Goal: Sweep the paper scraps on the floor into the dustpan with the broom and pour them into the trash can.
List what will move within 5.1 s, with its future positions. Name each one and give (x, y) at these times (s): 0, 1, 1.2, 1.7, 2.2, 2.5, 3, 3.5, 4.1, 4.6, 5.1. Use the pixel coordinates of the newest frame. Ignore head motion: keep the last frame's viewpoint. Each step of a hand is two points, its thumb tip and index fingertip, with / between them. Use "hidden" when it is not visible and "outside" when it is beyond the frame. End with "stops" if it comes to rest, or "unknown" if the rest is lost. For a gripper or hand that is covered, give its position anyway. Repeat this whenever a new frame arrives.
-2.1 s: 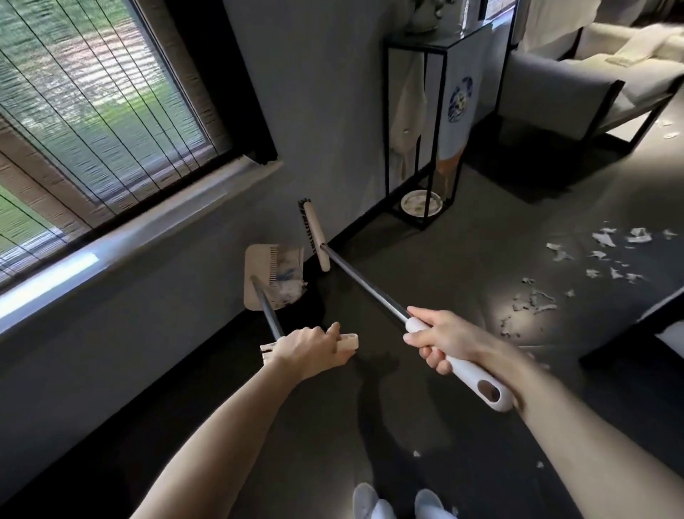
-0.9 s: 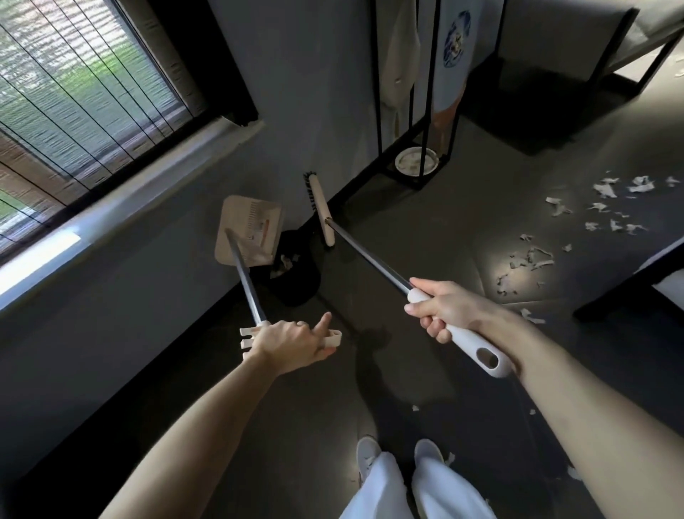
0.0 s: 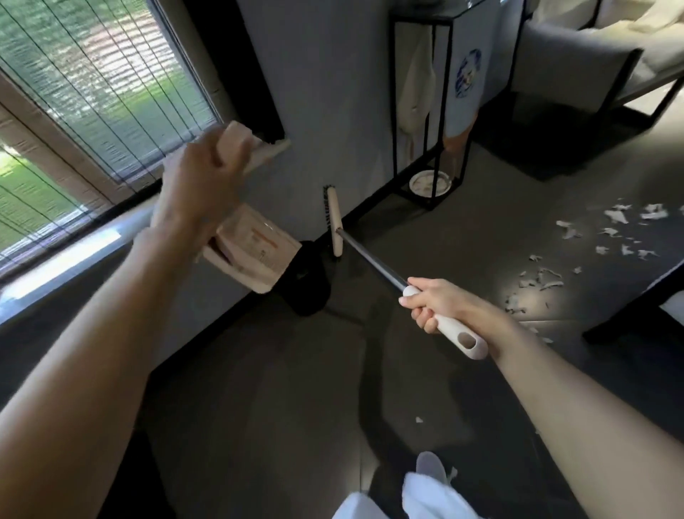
broom with white grip: (374, 262) outside outside hidden hidden hidden hidden hidden hidden hidden hidden
beige long-handled dustpan: (251, 248) outside outside hidden hidden hidden hidden hidden hidden hidden hidden
left hand: (250, 136)/(237, 125) outside outside unknown
right hand: (401, 303)/(406, 279) outside outside unknown

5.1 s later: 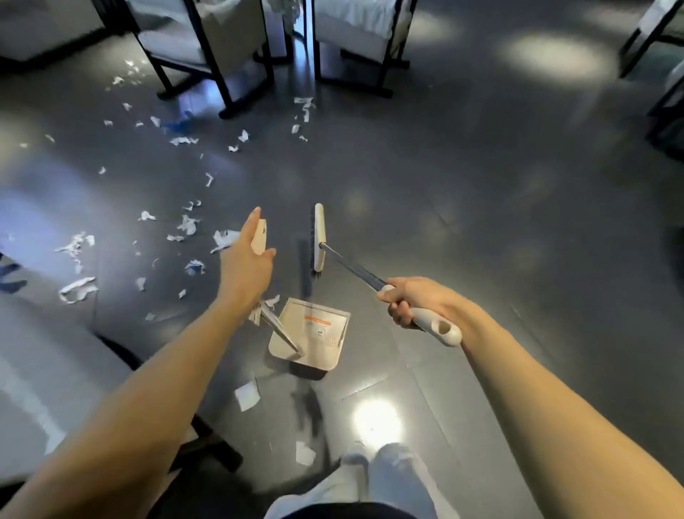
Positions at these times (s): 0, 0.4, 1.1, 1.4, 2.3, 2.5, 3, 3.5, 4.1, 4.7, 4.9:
broom with white grip: (358, 270) (355, 121) (333, 18) (325, 10) (319, 23) (320, 24) (320, 16) (313, 27) (308, 26) (324, 24) (342, 23)
beige long-handled dustpan: (310, 335) (329, 156) (317, 47) (316, 41) (308, 18) (306, 19) (301, 20) (296, 26) (293, 21) (301, 19) (313, 18)
cluster of white paper scraps: (305, 105) (305, 105) (305, 105) (305, 105) (308, 20) (305, 22) (297, 20) (288, 20) (286, 16) (297, 15) (309, 14)
left hand: (270, 245)/(254, 204) (298, 101)/(285, 73) (296, 30)/(286, 12) (300, 37)/(292, 21) (289, 22)/(282, 3) (288, 19)/(279, 6) (285, 17)/outside (281, 20)/(274, 6) (277, 19)/(269, 2) (288, 15)/(283, 0) (303, 14)/outside
right hand: (380, 298)/(379, 291) (371, 131)/(370, 131) (344, 22)/(343, 26) (335, 12)/(335, 16) (331, 24)/(326, 27) (335, 21)/(328, 28) (343, 7)/(332, 15) (333, 19)/(324, 28) (321, 27)/(318, 32) (346, 19)/(339, 27) (359, 21)/(355, 27)

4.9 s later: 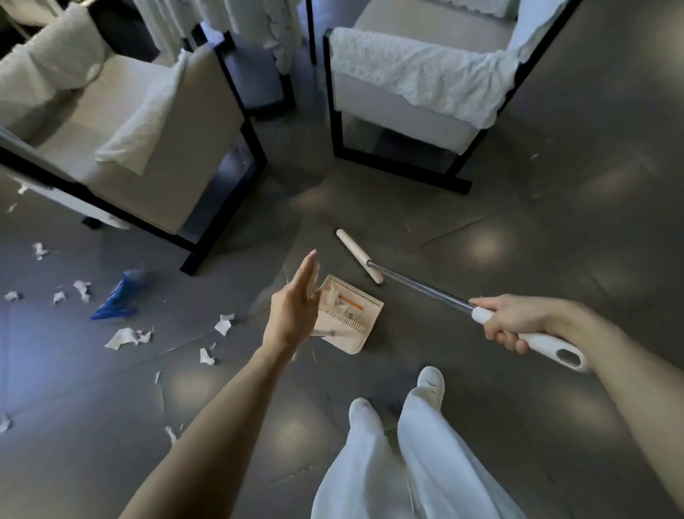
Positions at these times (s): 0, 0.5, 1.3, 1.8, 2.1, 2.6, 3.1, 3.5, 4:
broom with white grip: (424, 289) (602, 308) (617, 329) (487, 290) (340, 301) (168, 320) (158, 311) (146, 365) (35, 384)
beige long-handled dustpan: (346, 315) (508, 322) (572, 313) (440, 320) (303, 372) (158, 429) (121, 388) (129, 418) (89, 462)
left hand: (313, 292)/(310, 251) (484, 282)/(500, 243) (548, 259)/(563, 223) (393, 302)/(374, 263) (266, 370)/(227, 339) (112, 439)/(41, 437) (82, 421)/(16, 411) (63, 453)/(2, 448) (11, 518)/outside
right hand: (490, 336)/(464, 301) (630, 366)/(631, 334) outside/(656, 354) (570, 324)/(529, 287) (407, 313)/(378, 283) (222, 318)/(208, 308) (197, 304)/(206, 304) (195, 339)/(191, 341) (94, 354)/(103, 352)

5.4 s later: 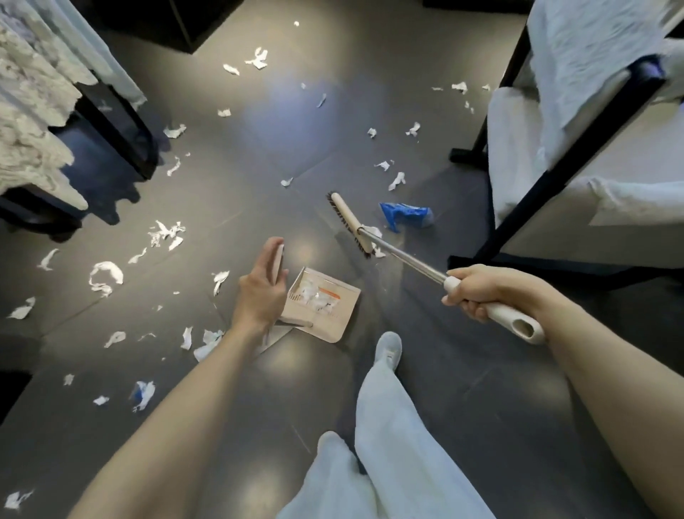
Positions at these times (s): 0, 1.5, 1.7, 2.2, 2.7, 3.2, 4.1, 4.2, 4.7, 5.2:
broom with white grip: (406, 259) (448, 170) (454, 190) (421, 167) (447, 81) (436, 81) (427, 47) (428, 34) (450, 13) (406, 12)
beige long-handled dustpan: (320, 306) (384, 174) (383, 173) (382, 147) (383, 85) (393, 73) (372, 51) (372, 43) (379, 8) outside
blue plastic wrapper: (406, 215) (378, 246) (378, 250) (371, 230) (349, 187) (346, 187) (348, 166) (350, 159) (348, 137) (361, 130)
left hand: (284, 270)/(280, 241) (376, 137)/(386, 113) (379, 136)/(390, 112) (371, 113)/(384, 87) (362, 62)/(368, 36) (359, 50)/(363, 21) (354, 25)/outside (354, 16)/outside outside outside
right hand: (447, 303)/(443, 295) (468, 203)/(473, 194) (460, 222)/(469, 215) (443, 193)/(447, 188) (466, 101)/(468, 98) (458, 95)/(454, 98) (452, 60)/(448, 60) (452, 47)/(449, 47) (462, 28)/(456, 33) (418, 18)/(416, 28)

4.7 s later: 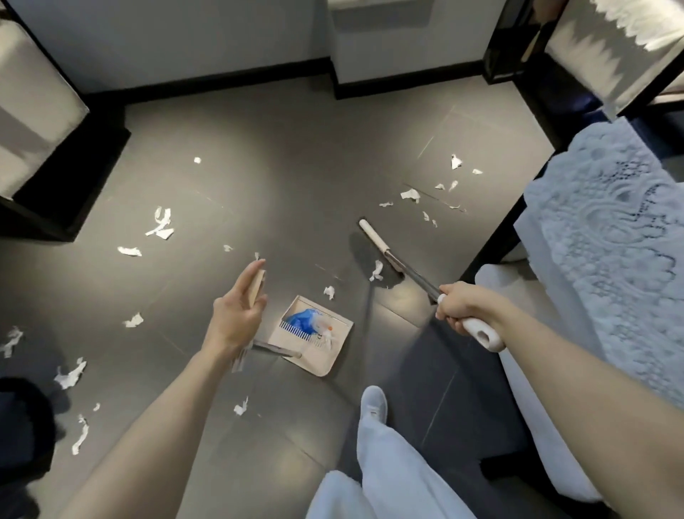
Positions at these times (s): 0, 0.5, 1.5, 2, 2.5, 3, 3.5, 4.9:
broom with white grip: (416, 277) (349, 289) (446, 120) (432, 108) (470, 99) (442, 110) (483, 64) (454, 63)
beige long-handled dustpan: (310, 336) (309, 281) (377, 134) (404, 94) (407, 80) (414, 70) (427, 56) (434, 45)
blue plastic wrapper: (302, 322) (303, 265) (377, 122) (404, 84) (411, 70) (419, 61) (432, 46) (434, 36)
left hand: (263, 296)/(265, 259) (281, 227)/(290, 197) (349, 99)/(362, 74) (389, 59)/(402, 38) (406, 51)/(420, 39) (426, 40)/(441, 24) (418, 30)/(431, 10) (422, 18)/outside
right hand: (448, 317)/(433, 302) (376, 323)/(371, 305) (460, 144)/(457, 140) (450, 126)/(441, 128) (472, 118)/(482, 118) (440, 126)/(444, 131) (488, 81)/(487, 88) (462, 75)/(456, 87)

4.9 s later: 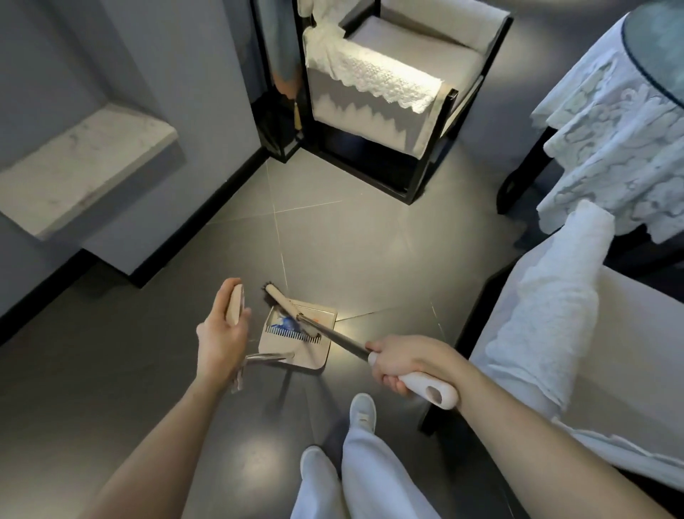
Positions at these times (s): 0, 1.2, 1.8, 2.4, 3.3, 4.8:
broom with white grip: (339, 339) (180, 443) outside outside outside outside
beige long-handled dustpan: (296, 337) outside outside outside outside outside
blue plastic wrapper: (285, 324) outside outside outside outside outside
left hand: (246, 309)/(245, 282) outside outside outside outside outside
right hand: (376, 375)/(362, 360) (250, 405)/(213, 395) outside outside outside outside

